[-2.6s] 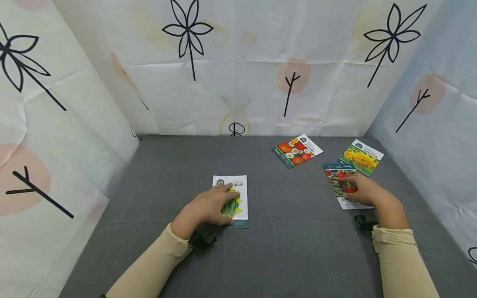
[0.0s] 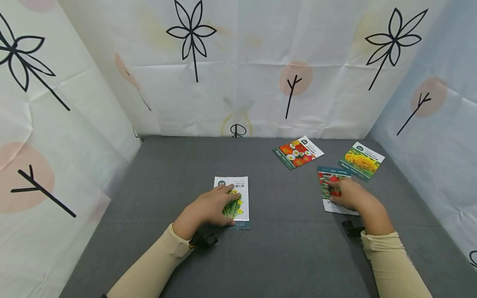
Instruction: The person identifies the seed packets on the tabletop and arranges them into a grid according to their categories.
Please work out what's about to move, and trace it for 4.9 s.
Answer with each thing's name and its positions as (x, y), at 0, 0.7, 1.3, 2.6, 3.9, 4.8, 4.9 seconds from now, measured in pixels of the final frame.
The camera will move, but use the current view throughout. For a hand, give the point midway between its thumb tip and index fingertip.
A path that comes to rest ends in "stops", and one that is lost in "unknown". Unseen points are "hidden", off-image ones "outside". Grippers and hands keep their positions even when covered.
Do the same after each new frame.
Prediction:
red lily seed packet: (338, 190) (334, 191) (331, 191) (324, 193) (314, 194) (308, 195) (307, 195)
right hand: (330, 194) (326, 194) (323, 195) (316, 197) (305, 199) (299, 200) (298, 200)

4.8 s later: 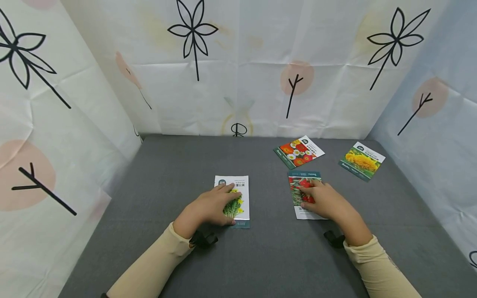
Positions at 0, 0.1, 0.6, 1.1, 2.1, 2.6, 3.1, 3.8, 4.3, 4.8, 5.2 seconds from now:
red lily seed packet: (309, 195) (308, 195) (306, 195) (304, 195) (298, 196) (295, 197) (291, 199) (287, 200) (284, 201) stops
right hand: (299, 199) (299, 199) (297, 200) (295, 201) (288, 203) (284, 203) (279, 205) (275, 206) (273, 207) stops

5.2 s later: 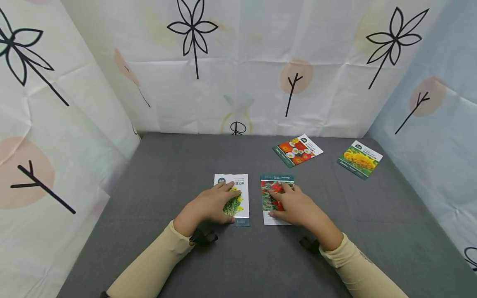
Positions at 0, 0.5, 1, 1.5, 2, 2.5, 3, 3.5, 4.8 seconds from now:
right hand: (269, 204) (266, 204) (264, 204) (264, 203) (264, 202) (265, 203) (266, 201) (266, 190) (285, 148)

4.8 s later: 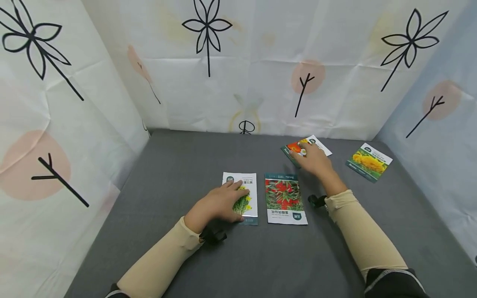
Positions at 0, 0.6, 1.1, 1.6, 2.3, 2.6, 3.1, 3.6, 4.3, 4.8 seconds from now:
orange and white flower seed packet: (306, 151) (307, 152) (306, 152) (306, 152) (305, 152) (305, 152) (303, 152) (299, 153) (296, 153) (294, 153)

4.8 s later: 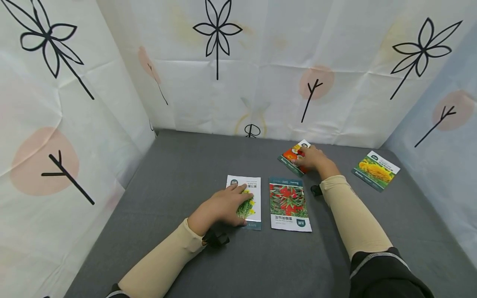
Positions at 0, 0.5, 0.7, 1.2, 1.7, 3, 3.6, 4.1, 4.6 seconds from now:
orange and white flower seed packet: (300, 158) (296, 158) (295, 158) (292, 158) (290, 157) (285, 157) (281, 157) (278, 157) (276, 156)
right hand: (297, 154) (293, 154) (292, 154) (289, 155) (286, 156) (280, 157) (276, 157) (273, 156) (271, 156)

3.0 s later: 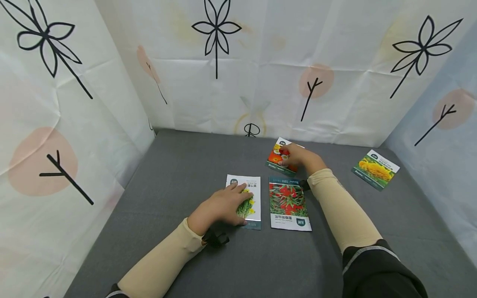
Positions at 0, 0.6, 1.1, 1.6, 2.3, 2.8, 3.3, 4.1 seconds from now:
orange and white flower seed packet: (285, 156) (281, 156) (278, 156) (276, 155) (271, 155) (267, 154) (263, 154) (259, 154)
right hand: (279, 156) (275, 156) (272, 155) (270, 155) (265, 155) (261, 156) (258, 155) (253, 155)

